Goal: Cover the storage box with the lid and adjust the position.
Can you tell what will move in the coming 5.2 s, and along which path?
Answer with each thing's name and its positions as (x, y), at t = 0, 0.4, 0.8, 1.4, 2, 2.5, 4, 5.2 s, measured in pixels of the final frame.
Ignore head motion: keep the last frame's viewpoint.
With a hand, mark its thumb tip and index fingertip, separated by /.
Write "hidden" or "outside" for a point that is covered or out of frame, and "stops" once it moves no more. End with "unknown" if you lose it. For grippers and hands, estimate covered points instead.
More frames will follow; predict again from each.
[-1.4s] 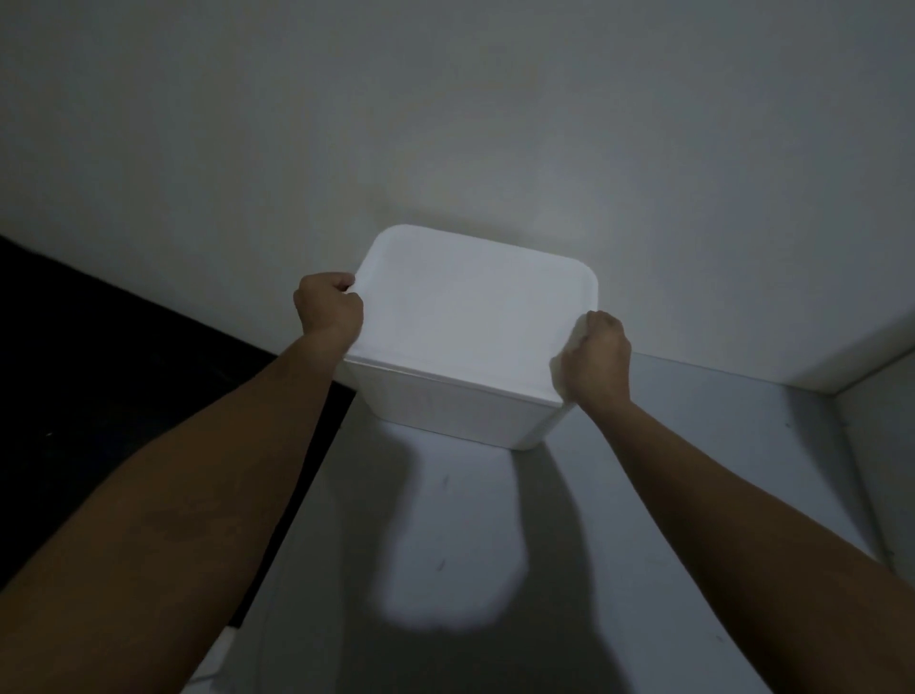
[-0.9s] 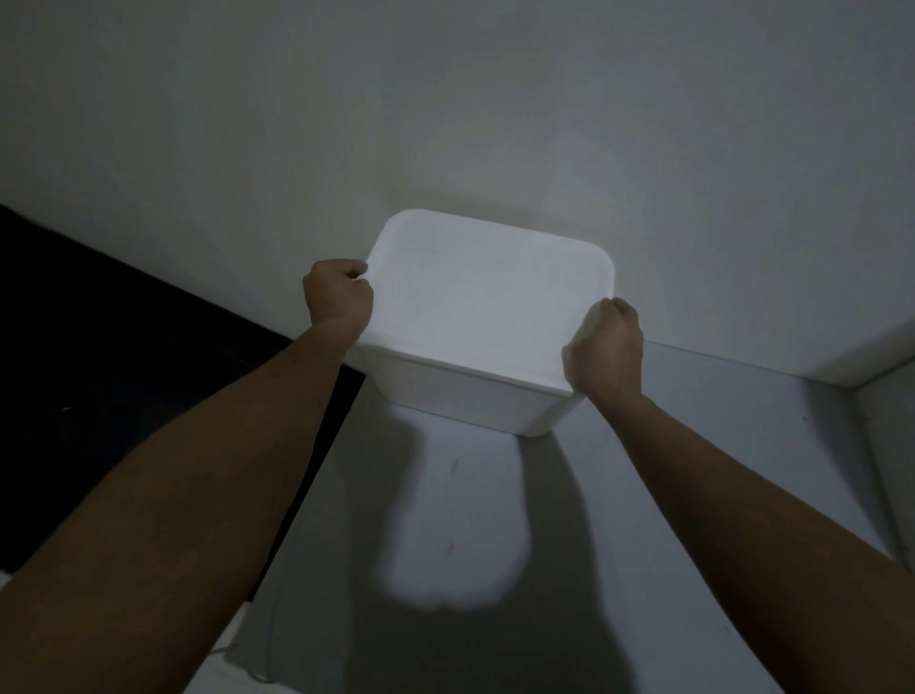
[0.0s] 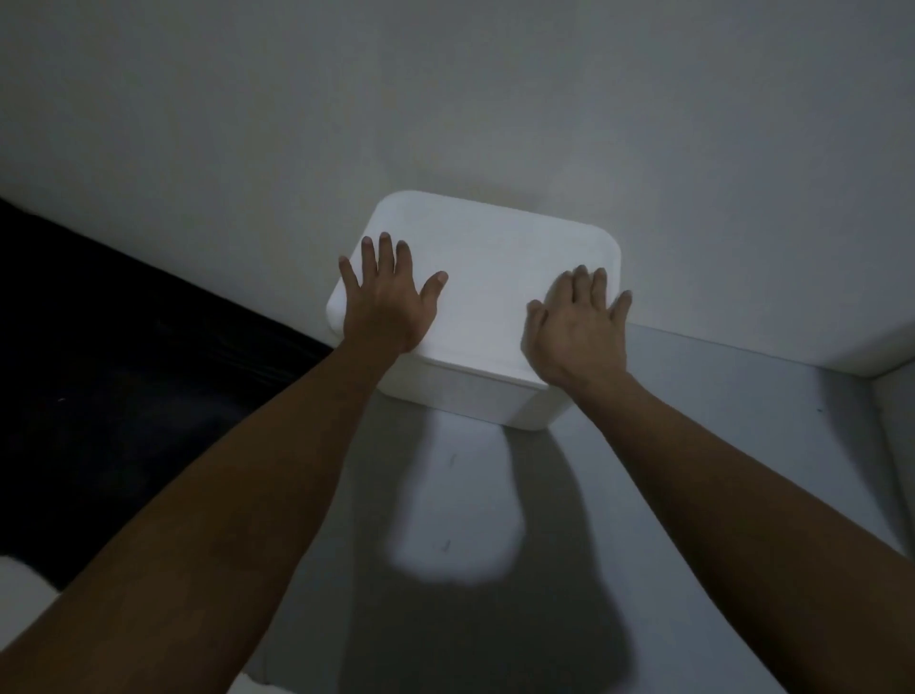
white plastic lid: (482, 282) (477, 284) (482, 284) (480, 288) (480, 284) (478, 288) (722, 357) (574, 295)
white plastic storage box: (460, 389) (460, 389) (460, 389) (460, 389) (460, 389) (462, 388) (703, 472) (579, 406)
left hand: (436, 276)/(397, 246) (440, 265)/(396, 221) (449, 246)/(405, 204) (450, 245)/(410, 201) (406, 245)/(385, 243) (360, 244)/(353, 276) (596, 292)/(556, 322) (537, 393)/(538, 268)
right hand: (540, 308)/(575, 280) (538, 306)/(582, 277) (539, 306)/(583, 275) (546, 263)/(603, 237) (576, 289)/(605, 276) (615, 287)/(604, 328) (904, 396)/(872, 406) (638, 415)/(688, 301)

